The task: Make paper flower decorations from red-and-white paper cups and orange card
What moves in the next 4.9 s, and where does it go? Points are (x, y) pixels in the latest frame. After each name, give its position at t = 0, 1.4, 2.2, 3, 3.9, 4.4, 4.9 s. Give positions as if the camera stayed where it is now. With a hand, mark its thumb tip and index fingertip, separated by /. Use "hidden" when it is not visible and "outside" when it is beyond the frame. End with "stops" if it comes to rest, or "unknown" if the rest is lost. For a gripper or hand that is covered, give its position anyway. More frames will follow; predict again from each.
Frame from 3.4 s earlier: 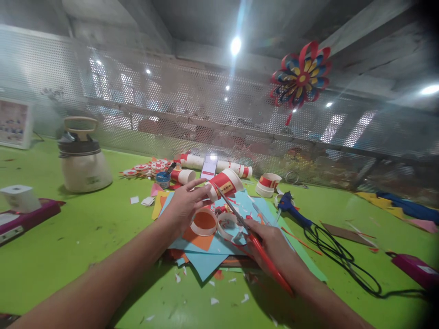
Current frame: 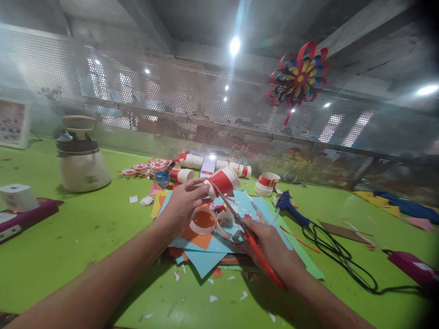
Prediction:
red and yellow handled scissors: (248, 234) (249, 232) (249, 233) (253, 218) (275, 208) (299, 200) (301, 197)
red-and-white paper cup (base part): (220, 184) (216, 185) (215, 189) (207, 186) (198, 181) (204, 189) (207, 195)
left hand: (213, 185)/(211, 181) (218, 192)/(213, 181) (220, 197)/(214, 183) (209, 183)/(209, 177) (200, 176)/(201, 177) (206, 186)/(207, 186) (205, 189)/(209, 187)
right hand: (246, 237)/(231, 225) (247, 234)/(233, 227) (245, 234)/(233, 226) (253, 222)/(246, 214) (265, 205)/(262, 198) (287, 198)/(281, 184) (287, 195)/(283, 181)

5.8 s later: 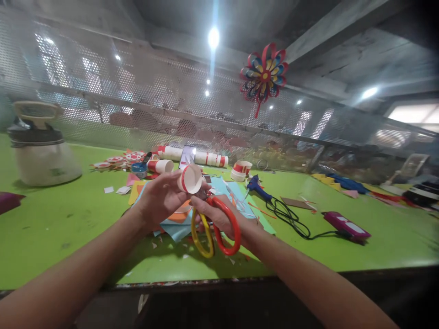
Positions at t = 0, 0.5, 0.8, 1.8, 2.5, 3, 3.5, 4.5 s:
red and yellow handled scissors: (209, 212) (176, 193) (172, 192) (167, 193) (168, 195) (166, 194) (167, 194) (171, 196)
red-and-white paper cup (base part): (190, 179) (167, 165) (162, 162) (158, 161) (162, 162) (159, 160) (160, 160) (165, 164)
left hand: (182, 171)/(198, 170) (163, 160)/(168, 158) (157, 158)/(164, 157) (153, 156)/(159, 154) (156, 157)/(164, 155) (151, 156)/(158, 152) (153, 156)/(162, 154) (160, 161)/(168, 159)
right hand: (191, 197)/(196, 213) (234, 209)/(224, 191) (232, 213)/(231, 215) (251, 214)/(251, 208) (233, 249)/(232, 233) (236, 239)/(235, 246) outside (275, 223)/(280, 227)

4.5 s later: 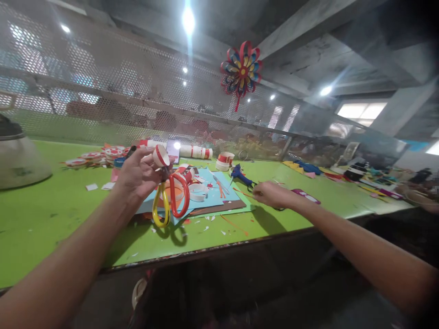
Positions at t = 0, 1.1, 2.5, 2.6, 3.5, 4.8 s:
red and yellow handled scissors: (169, 186) (169, 185) (188, 174) (190, 175) (221, 179) (213, 194)
red-and-white paper cup (base part): (160, 156) (160, 157) (177, 147) (178, 148) (178, 160) (177, 165)
left hand: (156, 154)/(162, 151) (157, 155)/(162, 152) (173, 141)/(176, 143) (174, 141)/(176, 143) (176, 157)/(175, 155) (182, 169)/(175, 157)
right hand: (257, 201)/(260, 204) (212, 187)/(209, 185) (188, 183)/(179, 172) (184, 184)/(183, 171) (214, 183)/(215, 185) (206, 203)/(207, 191)

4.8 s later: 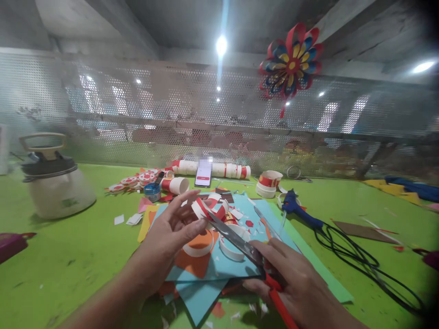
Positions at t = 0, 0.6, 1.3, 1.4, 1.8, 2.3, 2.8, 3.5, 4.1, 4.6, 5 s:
red-and-white paper cup (base part): (201, 209) (199, 209) (202, 214) (203, 214) (204, 216) (203, 213) (204, 215) (204, 216) stops
left hand: (206, 221)/(199, 193) (208, 224)/(201, 194) (212, 228)/(209, 198) (212, 228)/(209, 199) (212, 227)/(208, 200) (207, 218)/(205, 197) (208, 219)/(205, 198) (205, 217)/(203, 197) (208, 216)/(211, 205) stops
right hand: (248, 281)/(248, 252) (248, 278)/(249, 250) (251, 282)/(247, 253) (252, 281)/(246, 251) (254, 275)/(249, 256) (263, 277)/(249, 251) (264, 280)/(248, 252) (263, 277)/(250, 255) (259, 278)/(247, 251) (264, 275)/(248, 253) (262, 280)/(246, 252)

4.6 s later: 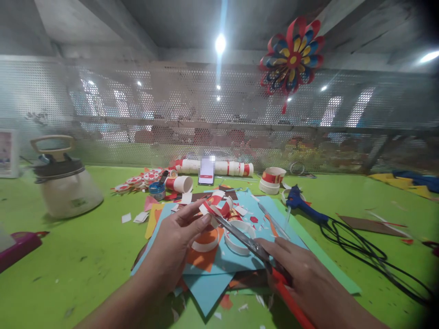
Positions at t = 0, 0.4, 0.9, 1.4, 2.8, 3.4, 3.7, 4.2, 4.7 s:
left hand: (214, 213)/(214, 200) (214, 213)/(215, 201) (216, 214)/(216, 201) (211, 211)/(209, 200) (211, 213)/(211, 202) (214, 214)/(210, 200) (214, 214)/(208, 200) (206, 208)/(209, 201) (210, 210)/(207, 200)
right hand: (270, 269)/(254, 247) (269, 273)/(251, 246) (266, 274)/(251, 250) (265, 272)/(251, 252) (264, 275)/(251, 255) (262, 274)/(248, 253) (264, 275)/(249, 252) (263, 274)/(250, 253) (265, 271)/(249, 252)

